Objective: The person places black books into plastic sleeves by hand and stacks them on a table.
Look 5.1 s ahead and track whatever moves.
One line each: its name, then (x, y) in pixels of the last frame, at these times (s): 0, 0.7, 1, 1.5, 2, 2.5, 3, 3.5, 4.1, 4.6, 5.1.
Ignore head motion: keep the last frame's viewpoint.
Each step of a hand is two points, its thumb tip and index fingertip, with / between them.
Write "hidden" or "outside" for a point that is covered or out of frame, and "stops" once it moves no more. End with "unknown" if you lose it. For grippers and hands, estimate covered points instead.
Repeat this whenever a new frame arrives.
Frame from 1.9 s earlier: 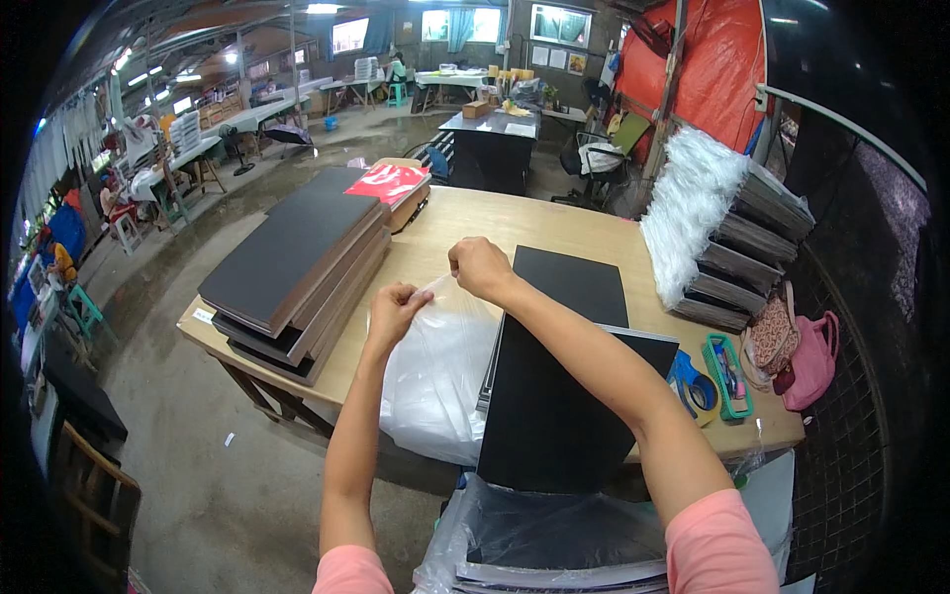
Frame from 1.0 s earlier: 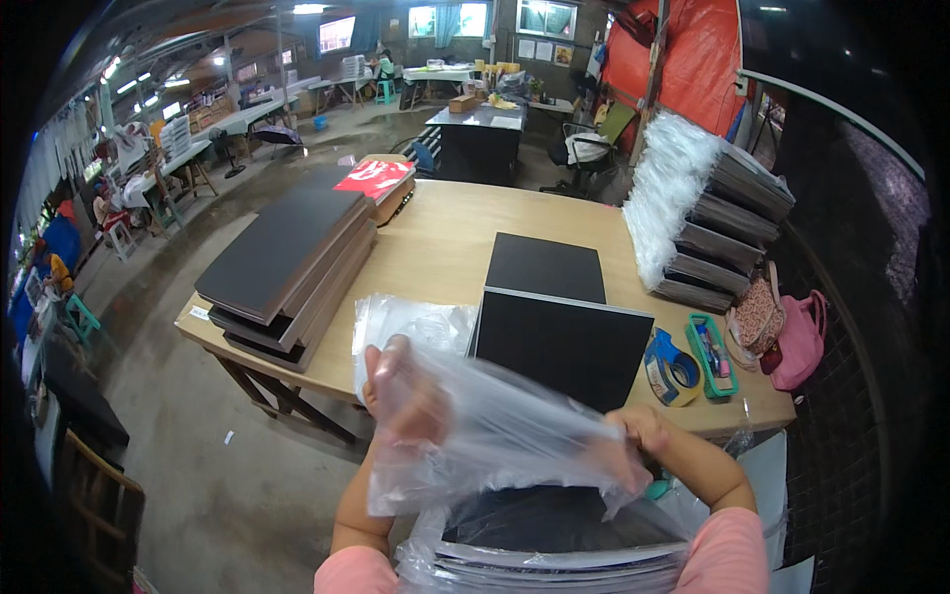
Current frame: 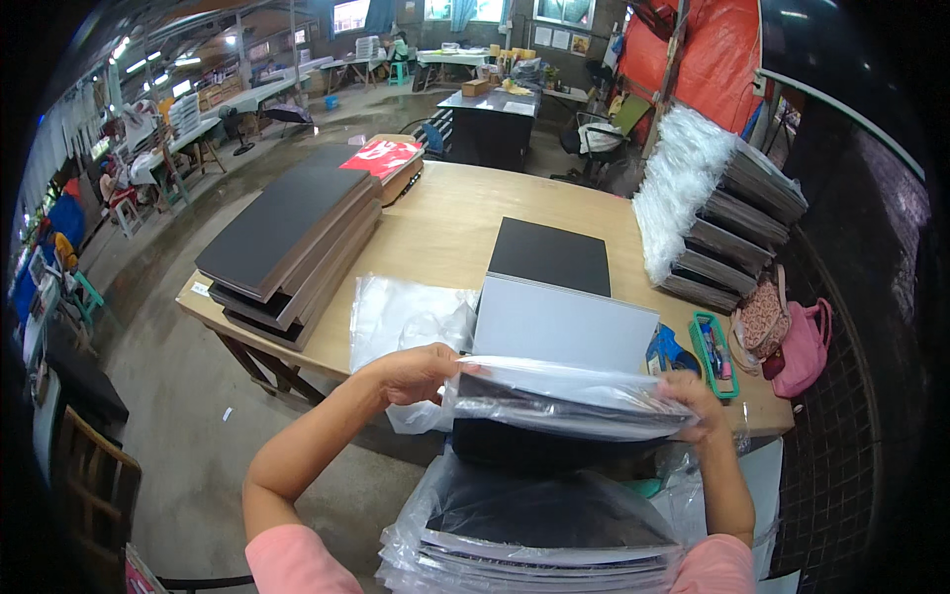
clear plastic sleeve: (568, 401) (553, 468) (531, 504) (530, 517) (530, 517) (530, 517) (530, 517) (530, 517) (530, 517) (530, 517) hidden
clear plastic sleeve: (413, 327) (413, 327) (413, 327) (399, 363) (414, 365) (398, 406) (478, 447) (572, 339) (569, 411) (551, 465) (542, 490)
clear plastic sleeve: hidden hidden hidden hidden hidden (402, 326) (402, 326) (402, 326) (402, 326) (402, 326) (408, 365)
thin black book: (557, 431) (556, 461) (544, 515) hidden hidden hidden hidden hidden hidden hidden hidden
thin book with white face: (564, 327) (564, 327) (564, 327) (564, 327) (564, 327) (564, 327) (564, 327) (553, 387) (558, 433) (556, 463) (548, 519)
left hand: (476, 369)/(480, 378) (450, 438)/(450, 442) (415, 430)/(409, 433) (430, 302)/(434, 291) (398, 236)/(419, 272) (380, 393)/(370, 412) (318, 360)/(352, 384) (475, 312)/(487, 274) (466, 374)/(474, 387) (439, 442)/(440, 447) (435, 347)/(439, 333)
right hand: (663, 389)/(650, 391) (616, 477)/(611, 478) (587, 471)/(583, 476) (612, 461)/(620, 453) (449, 275)/(442, 265) (448, 416)/(438, 422) (643, 480)/(637, 490) (661, 337)/(658, 313) (671, 400)/(655, 405) (594, 467)/(589, 467) (592, 471)/(597, 470)

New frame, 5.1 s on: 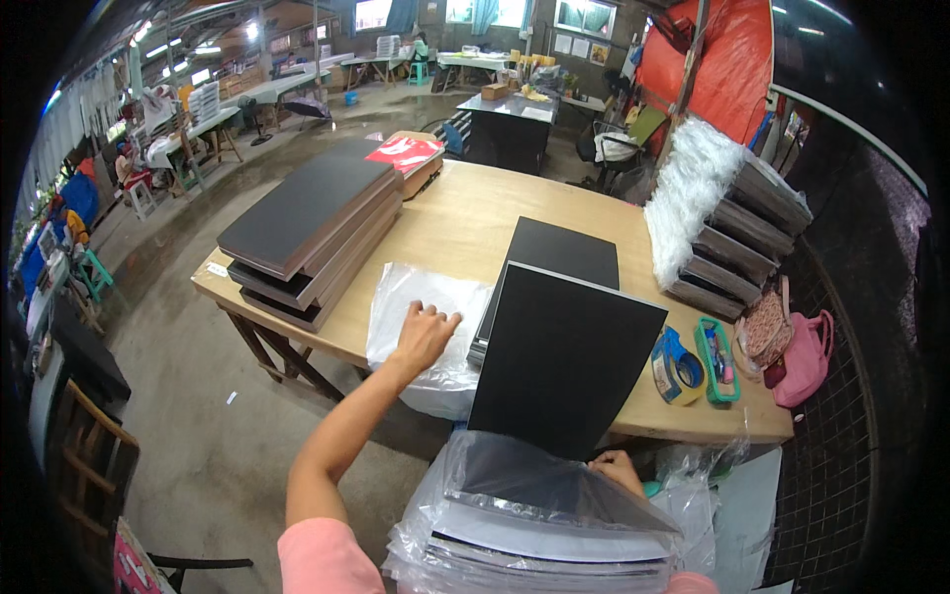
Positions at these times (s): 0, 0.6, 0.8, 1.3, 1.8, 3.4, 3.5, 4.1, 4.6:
clear plastic sleeve: (542, 483) (542, 458) (542, 458) (542, 458) (542, 458) (542, 458) (542, 458) (542, 458) hidden
clear plastic sleeve: (427, 339) (443, 324) (440, 314) (436, 311) (409, 340) (571, 371) (571, 377) (557, 448) (545, 483)
thin black book: (561, 364) (561, 364) (561, 364) (561, 364) (561, 364) (548, 413) (547, 418) (557, 449) (553, 501)
left hand: (446, 336)/(451, 322) (458, 257)/(451, 264) (437, 256)/(439, 255) (443, 259)/(437, 235) (384, 350)/(381, 359) (480, 356)/(486, 342) (482, 359)/(483, 356) (457, 430)/(461, 437) (429, 367)/(419, 347)
right hand: (592, 467)/(597, 467) (477, 257)/(474, 240) (467, 243)/(469, 235) (463, 234)/(467, 228) (436, 370)/(439, 387) (672, 380)/(666, 369) (669, 384)/(663, 378) (617, 468)/(611, 464) (584, 469)/(582, 474)

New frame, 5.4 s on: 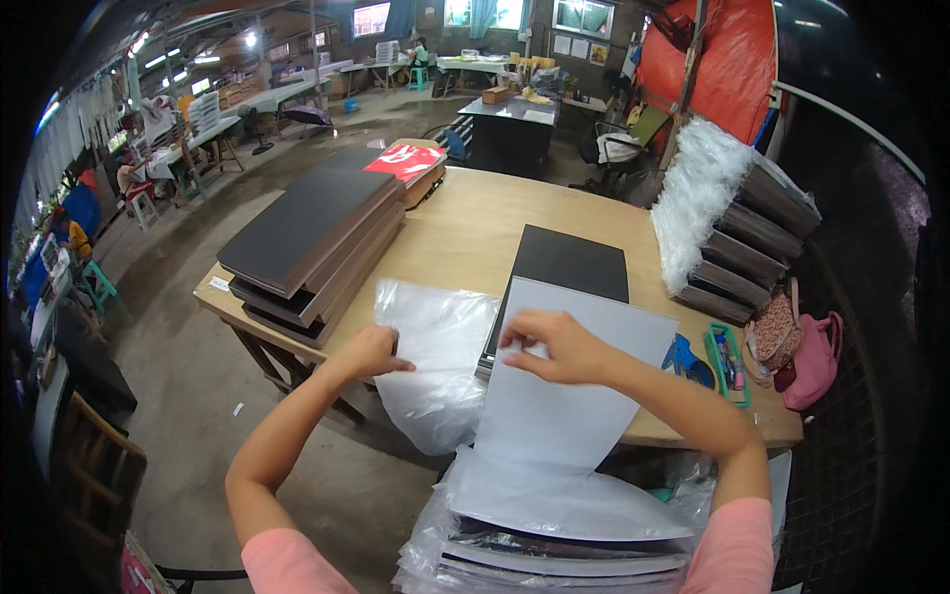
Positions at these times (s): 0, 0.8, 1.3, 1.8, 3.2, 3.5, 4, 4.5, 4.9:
clear plastic sleeve: (433, 361) (428, 426) (510, 446) (598, 335) (569, 487) (561, 496) stops
clear plastic sleeve: hidden (428, 336) (428, 336) (428, 336) (428, 336) (429, 365) (443, 352) (437, 342) (444, 391)
thin book with white face: (567, 383) (567, 383) (567, 383) (568, 388) (566, 514) hidden hidden hidden hidden
left hand: (415, 371)/(394, 356) (420, 422)/(438, 436) (373, 390)/(432, 405) (497, 312)/(517, 271) (443, 425)/(438, 421) (448, 355)/(465, 339) (438, 271)/(435, 275) (426, 353)/(422, 366) (298, 340)/(341, 338)
right hand: (512, 363)/(511, 347) (457, 429)/(458, 433) (679, 446)/(668, 455) (679, 350)/(679, 318) (597, 479)/(596, 481) (611, 472)/(616, 474) (467, 291)/(463, 274) (445, 343)/(449, 332) (526, 433)/(519, 444)

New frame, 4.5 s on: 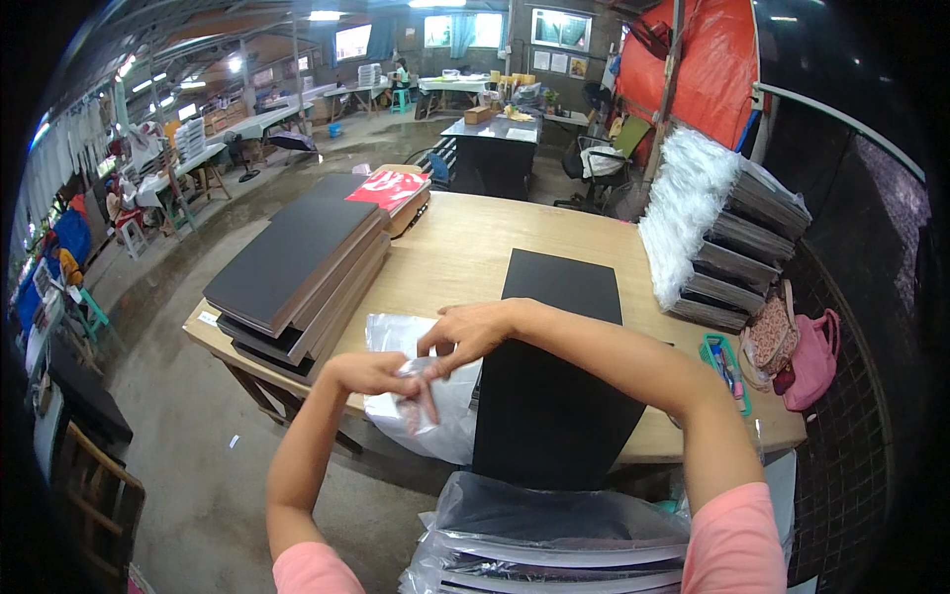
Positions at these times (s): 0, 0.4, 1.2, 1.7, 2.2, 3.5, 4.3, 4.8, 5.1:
clear plastic sleeve: (426, 404) (433, 503) (576, 533) (575, 471) (591, 448) (583, 421) (560, 460) (562, 458) (572, 468)
thin black book: (561, 408) (561, 408) (561, 408) (561, 408) (561, 408) (567, 454) (567, 497) (573, 494) (577, 488)
left hand: (418, 392)/(414, 404) (287, 385)/(330, 382) (470, 466)/(515, 475) (431, 357)/(466, 386) (441, 388)/(463, 417) (484, 398)/(473, 394) (450, 434)/(434, 437) (439, 420)/(437, 428) (461, 433)/(475, 441)
right hand: (437, 380)/(440, 367) (524, 473)/(518, 483) (689, 458)/(667, 461) (630, 460)/(605, 456) (690, 404)/(630, 403) (672, 416)/(669, 405) (686, 418)/(680, 418) (688, 435)/(684, 435) (692, 443)/(672, 443)

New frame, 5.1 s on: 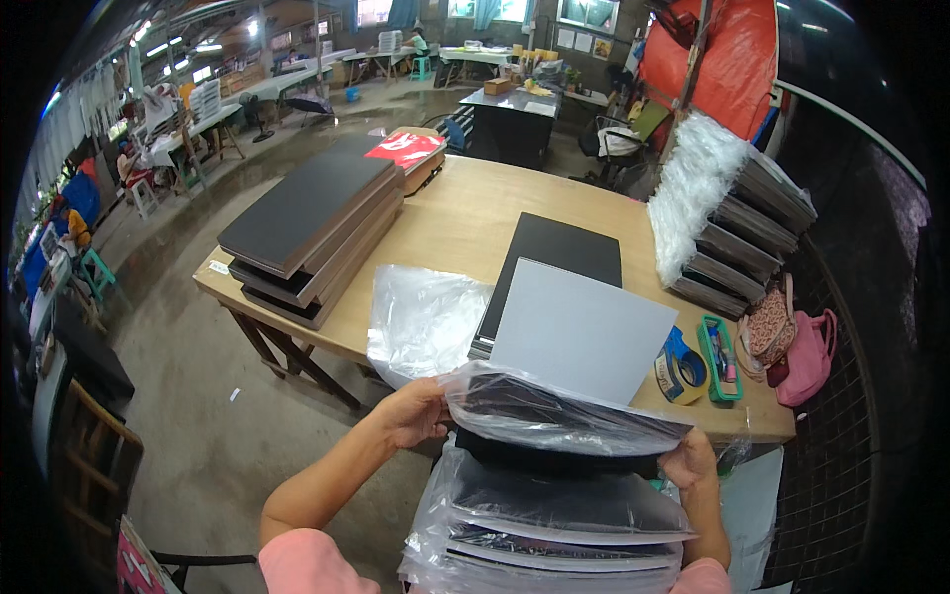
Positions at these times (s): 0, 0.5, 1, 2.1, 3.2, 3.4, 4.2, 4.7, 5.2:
clear plastic sleeve: (561, 413) (561, 465) (559, 485) (552, 490) (552, 490) (552, 490) (552, 490) (552, 490) hidden
clear plastic sleeve: (426, 319) (426, 319) (426, 319) (440, 321) (525, 378) (585, 357) (577, 364) (559, 444) (550, 471)
thin black book: (564, 431) (562, 468) (566, 506) hidden hidden hidden hidden hidden hidden
thin book with white face: (576, 333) (576, 333) (576, 333) (576, 333) (576, 333) (576, 333) (559, 394) (560, 444) (563, 497)
left hand: (458, 373)/(471, 384) (456, 425)/(456, 429) (426, 416)/(423, 417) (435, 246)/(442, 268) (378, 346)/(422, 317) (483, 340)/(493, 298) (491, 327)/(494, 349) (454, 421)/(458, 430) (442, 395)/(450, 385)
right hand: (680, 412)/(661, 409) (640, 478)/(634, 461) (597, 468)/(596, 472) (467, 267)/(455, 249) (663, 432)/(647, 430) (672, 385)/(667, 367) (676, 383)/(662, 386) (616, 443)/(604, 447) (592, 459)/(593, 466)

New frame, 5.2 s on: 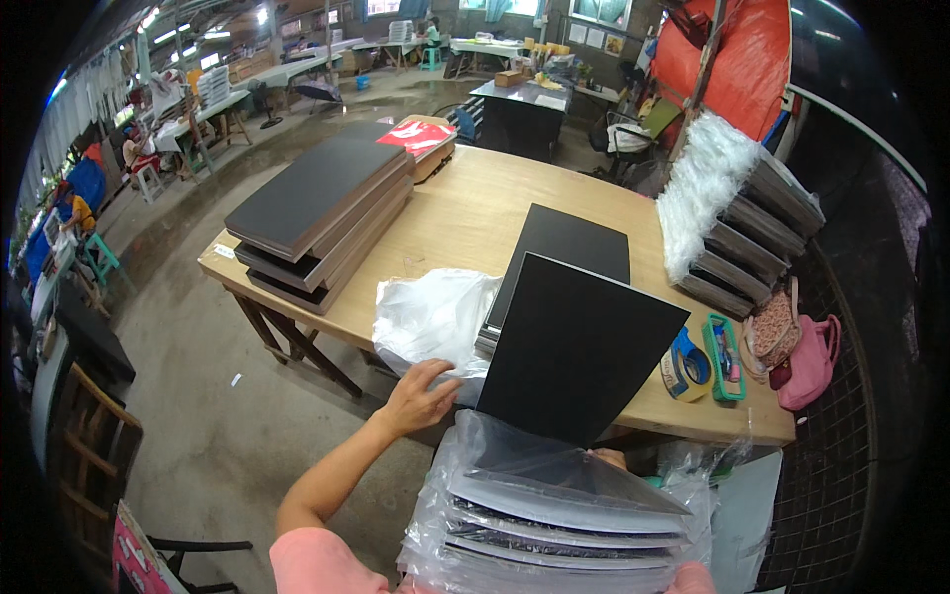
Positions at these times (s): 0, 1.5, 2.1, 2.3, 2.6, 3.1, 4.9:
clear plastic sleeve: (552, 463) (575, 449) stops
clear plastic sleeve: (433, 324) (440, 316) (504, 343) (496, 365) (558, 370) (586, 351) (581, 342)
thin black book: (574, 352) (574, 352) (574, 352) (574, 352) (574, 352) (566, 378) (567, 384)
left hand: (447, 384)/(455, 373) (440, 253)/(435, 246) (381, 344)/(434, 342) (347, 293)/(403, 269) (453, 331)/(468, 306) (506, 329)/(525, 301) (471, 283)/(475, 292)
right hand: (594, 453)/(594, 460) (457, 227)/(460, 223) (597, 329)/(571, 349) (657, 415)/(633, 431) (672, 393)/(674, 400) (680, 360)/(685, 324) (682, 370)/(672, 355)

